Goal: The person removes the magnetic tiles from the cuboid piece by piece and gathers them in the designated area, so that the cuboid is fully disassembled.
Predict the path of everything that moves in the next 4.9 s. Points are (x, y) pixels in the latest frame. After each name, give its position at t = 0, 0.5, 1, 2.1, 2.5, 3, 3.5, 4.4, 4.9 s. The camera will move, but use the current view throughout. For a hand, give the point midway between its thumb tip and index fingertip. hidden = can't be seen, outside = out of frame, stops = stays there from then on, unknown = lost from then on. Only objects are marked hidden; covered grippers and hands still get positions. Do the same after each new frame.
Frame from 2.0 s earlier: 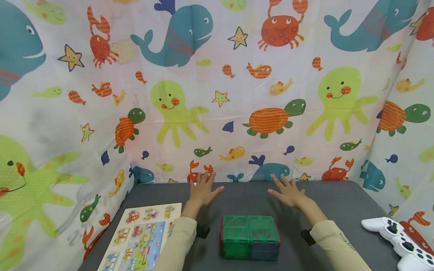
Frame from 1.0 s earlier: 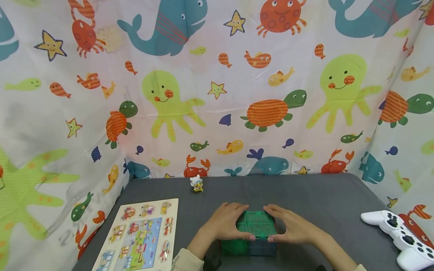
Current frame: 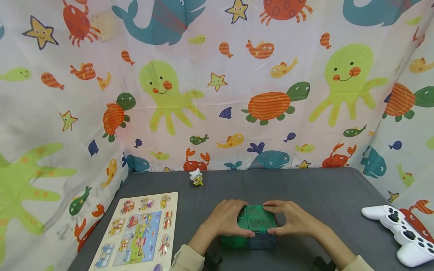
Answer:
green square magnetic tile: (261, 218) (260, 203) (261, 183) (259, 178) stops
pink square magnetic tile: (276, 227) (276, 227) (276, 227) (276, 227) (276, 227) (276, 225) (277, 223) (289, 187) (284, 179)
right hand: (265, 217) (270, 203) (271, 188) (269, 181) (271, 182) (274, 213) (275, 220) (300, 189) (295, 181)

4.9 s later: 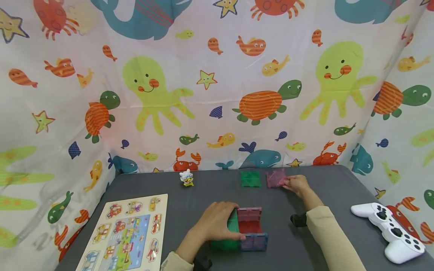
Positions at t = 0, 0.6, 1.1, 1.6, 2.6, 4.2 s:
blue square magnetic tile: (254, 242) (254, 242) (254, 242) (254, 242) (285, 184) hidden
right hand: (287, 180) (288, 181) (283, 194) (264, 241) (296, 187) unknown

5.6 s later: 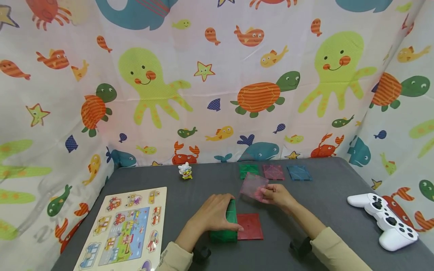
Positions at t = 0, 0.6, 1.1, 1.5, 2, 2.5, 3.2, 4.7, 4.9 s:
red square magnetic tile: (250, 226) (250, 226) (250, 226) (250, 226) (249, 227) (249, 221) (280, 193) stops
green square magnetic tile: (231, 213) (231, 213) (231, 213) (231, 213) (231, 213) (231, 213) (231, 213) (231, 213) (219, 214)
left hand: (240, 212) (240, 211) (240, 211) (240, 211) (240, 212) (240, 212) (240, 212) (222, 208) (221, 210)
right hand: (260, 190) (261, 192) (262, 192) (258, 211) (255, 226) (254, 218) (292, 195) (242, 209) (235, 209)

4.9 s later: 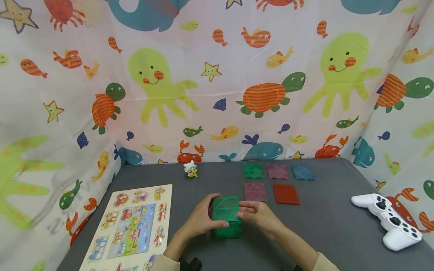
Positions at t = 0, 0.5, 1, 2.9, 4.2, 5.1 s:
green square magnetic tile: (226, 209) (228, 209) (230, 205) (316, 194) stops
green square magnetic tile: (228, 231) (228, 231) (228, 231) (228, 231) (260, 218) (261, 223)
right hand: (240, 206) (240, 208) (242, 205) (324, 191) (267, 213) (268, 213)

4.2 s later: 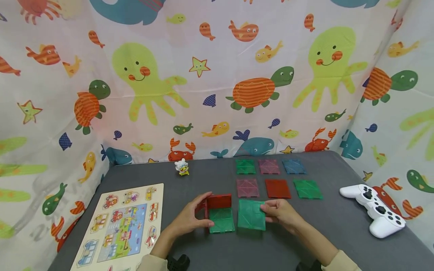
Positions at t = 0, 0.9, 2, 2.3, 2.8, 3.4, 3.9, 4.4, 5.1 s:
red square magnetic tile: (219, 201) (219, 201) (225, 188) (251, 190) (293, 218) stops
green square magnetic tile: (221, 220) (221, 220) (221, 220) (221, 220) (221, 220) (221, 220) (221, 220) (221, 218) (232, 191)
red square magnetic tile: (206, 212) (207, 212) (209, 211) (209, 213) (209, 212) (209, 212) (205, 213) (202, 213) (225, 224)
left hand: (215, 205) (214, 205) (216, 204) (217, 205) (217, 205) (216, 204) (211, 204) (201, 204) (209, 189)
right hand: (259, 208) (260, 209) (237, 182) (263, 186) (299, 210) (298, 213) (239, 213) (226, 214) (246, 187)

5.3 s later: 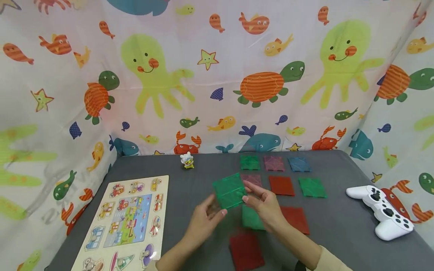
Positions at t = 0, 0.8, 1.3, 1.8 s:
green square magnetic tile: (230, 191) (331, 210) (328, 217) (328, 220)
red square magnetic tile: (246, 251) (258, 262) (260, 262) (256, 259)
left hand: (230, 203) (258, 260) (260, 260) unknown
right hand: (248, 186) (345, 212) (343, 222) (317, 187)

